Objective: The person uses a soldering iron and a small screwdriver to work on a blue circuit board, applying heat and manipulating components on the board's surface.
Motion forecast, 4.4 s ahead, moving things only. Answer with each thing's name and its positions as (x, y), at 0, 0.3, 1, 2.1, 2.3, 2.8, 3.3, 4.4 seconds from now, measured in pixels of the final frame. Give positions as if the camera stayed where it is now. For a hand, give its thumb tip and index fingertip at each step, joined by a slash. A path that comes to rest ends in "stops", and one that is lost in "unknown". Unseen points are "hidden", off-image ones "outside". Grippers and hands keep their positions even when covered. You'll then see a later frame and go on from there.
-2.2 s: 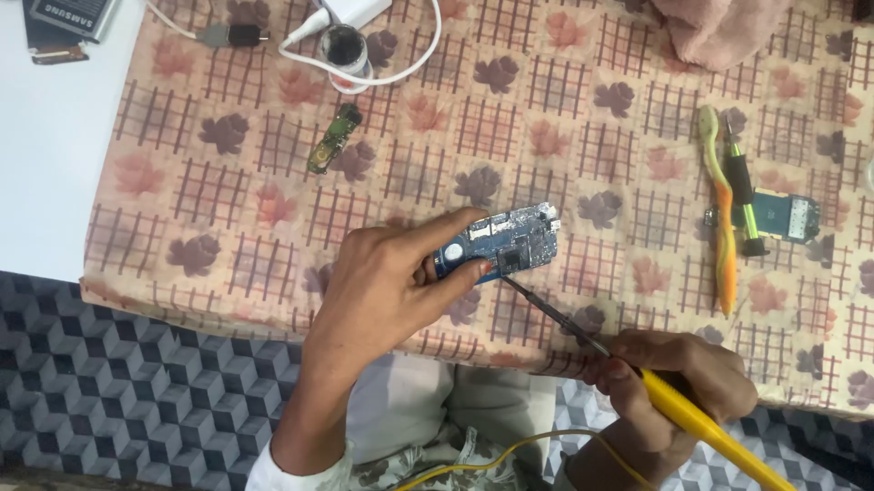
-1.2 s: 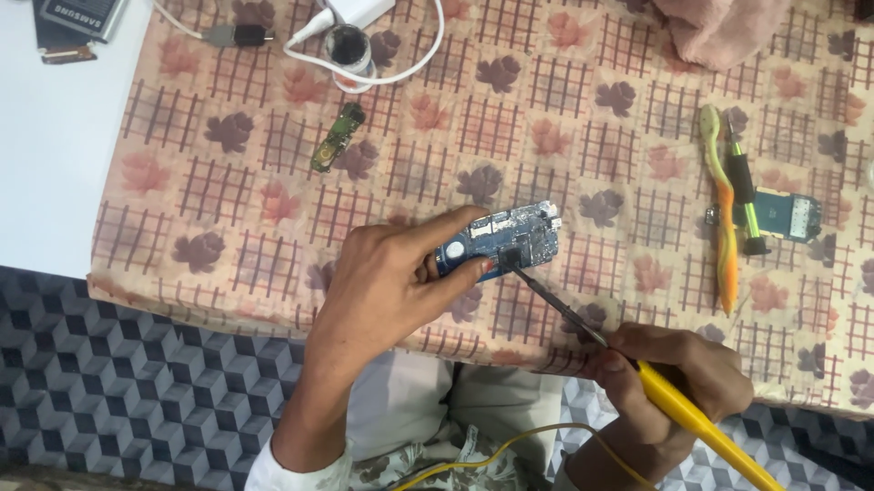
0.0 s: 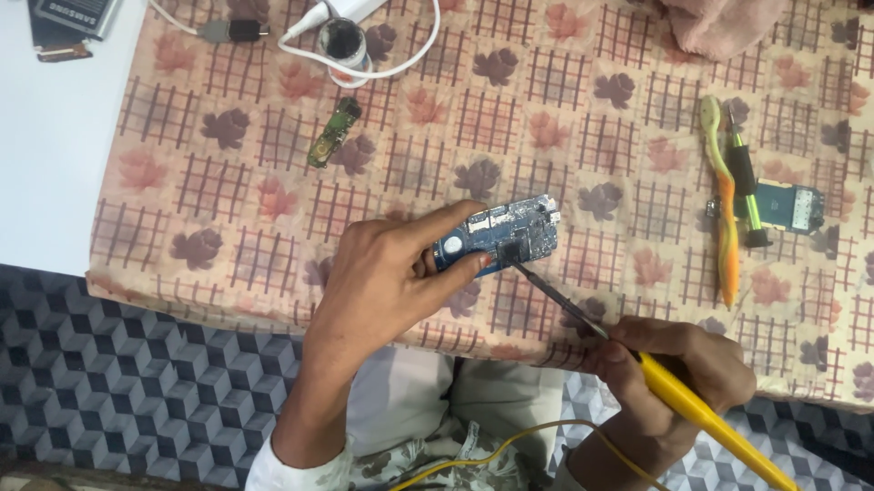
blue circuit board: (496, 237) (494, 238) (496, 240) (493, 238) (493, 240) (493, 240) (494, 242) (462, 227)
yellow soldering iron: (650, 371) (650, 373) (653, 380) (655, 379) (656, 378) (652, 374) (665, 379) (618, 358)
left hand: (478, 263)/(476, 205) (476, 265)/(473, 209) (477, 266)/(474, 211) (477, 265)/(475, 210) (476, 267)/(473, 211) (477, 267)/(477, 210) (479, 269)/(478, 210) (460, 254)/(456, 166)
right hand: (622, 339)/(630, 334) (619, 343)/(629, 332) (622, 346)/(632, 346) (623, 348)/(631, 341) (628, 344)/(634, 342) (630, 341)/(631, 337) (619, 339)/(613, 341) (592, 347)/(598, 321)

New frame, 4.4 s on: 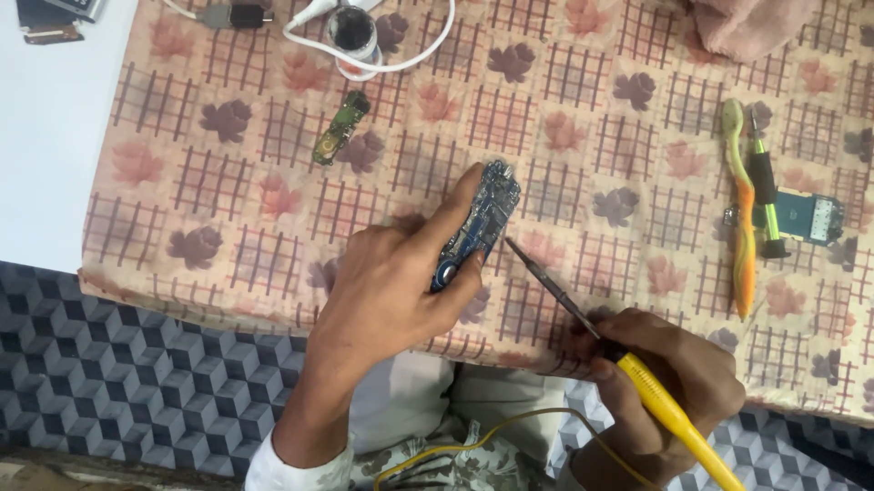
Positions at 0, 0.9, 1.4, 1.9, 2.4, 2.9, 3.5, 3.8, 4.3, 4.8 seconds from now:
blue circuit board: (475, 226) (481, 227) (481, 226) (482, 226) (486, 268) (496, 253) (483, 223) (499, 240) (496, 231) (504, 225)
yellow soldering iron: (634, 368) (646, 365) (640, 370) (639, 397) (687, 374) (707, 386) (685, 357) (679, 372) (662, 369) (662, 363)
left hand: (472, 255)/(471, 161) (474, 264)/(478, 166) (473, 260)/(478, 167) (469, 260)/(472, 165) (458, 293)/(498, 230) (477, 258)/(470, 178) (407, 262)/(396, 147) (461, 247)/(432, 155) (472, 256)/(463, 176) (420, 265)/(416, 147)
right hand: (607, 357)/(614, 329) (627, 347)/(614, 342) (614, 348)/(608, 351) (615, 371)/(603, 378) (659, 358)/(665, 346) (684, 358)/(691, 358) (707, 378)/(678, 314) (656, 357)/(658, 348) (629, 348)/(639, 354) (632, 348)/(640, 354)

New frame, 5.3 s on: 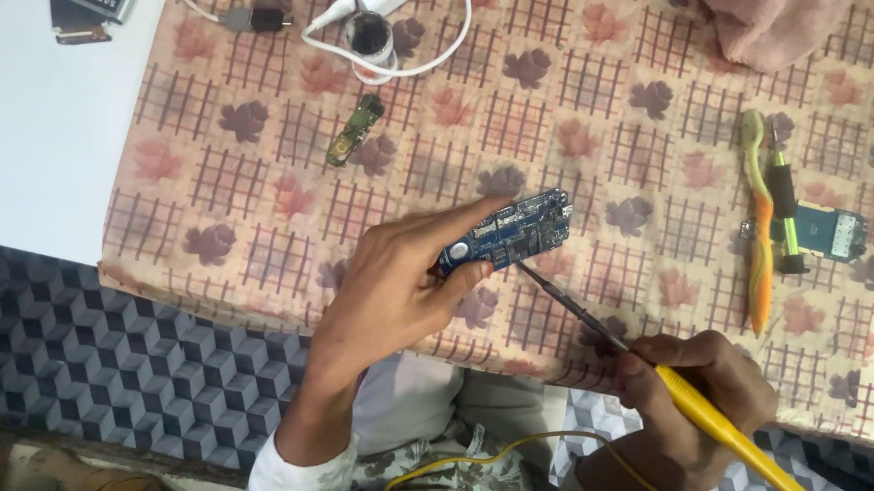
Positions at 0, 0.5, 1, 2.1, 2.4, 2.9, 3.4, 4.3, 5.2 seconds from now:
yellow soldering iron: (668, 378) (667, 377) (664, 380) (671, 383) (671, 386) (660, 381) (653, 387) (643, 393) (646, 394)
left hand: (482, 270)/(502, 199) (481, 265)/(507, 197) (479, 269)/(507, 207) (480, 269)/(516, 211) stops
right hand: (613, 363)/(619, 371) (627, 367)/(644, 364) (636, 358)/(651, 355) (640, 359)/(653, 360) (639, 364)/(657, 365) (622, 361)/(653, 354) (622, 371)/(644, 360) (612, 374)/(638, 372) (610, 372)/(636, 370)

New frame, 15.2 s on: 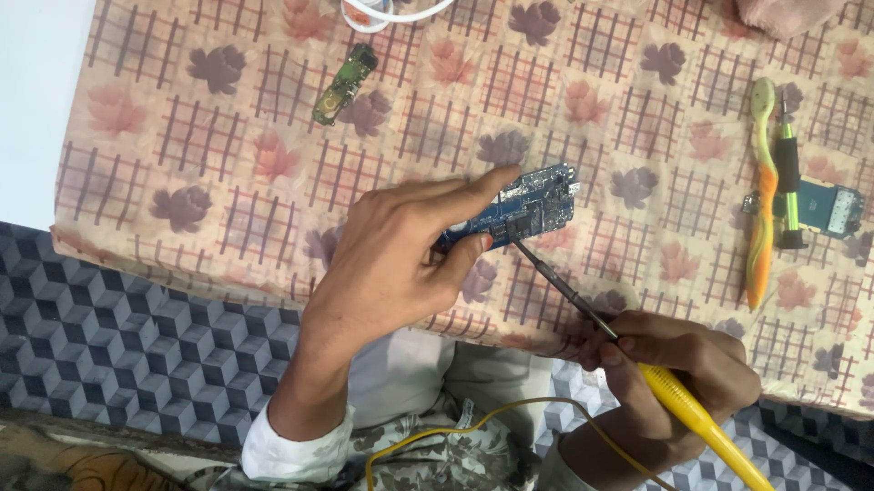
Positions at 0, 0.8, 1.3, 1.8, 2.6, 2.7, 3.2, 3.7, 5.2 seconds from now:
yellow soldering iron: (653, 375) (657, 381) (654, 373) (657, 372) (706, 356) (732, 358) (711, 351) (691, 334) (681, 342)
left hand: (475, 240)/(513, 173) (474, 238)/(513, 178) (478, 239)/(515, 172) (474, 241)/(511, 174) (462, 232)/(503, 172) (467, 234)/(508, 171) (426, 254)/(433, 77) (427, 218)/(403, 62) (398, 196)/(375, 73)
right hand: (611, 343)/(635, 347) (621, 353)/(641, 352) (612, 348)/(637, 349) (623, 339)/(636, 338) (683, 333)/(673, 335) (716, 317)/(689, 318) (699, 311)/(671, 315) (683, 306)/(667, 311) (671, 305)/(656, 308)

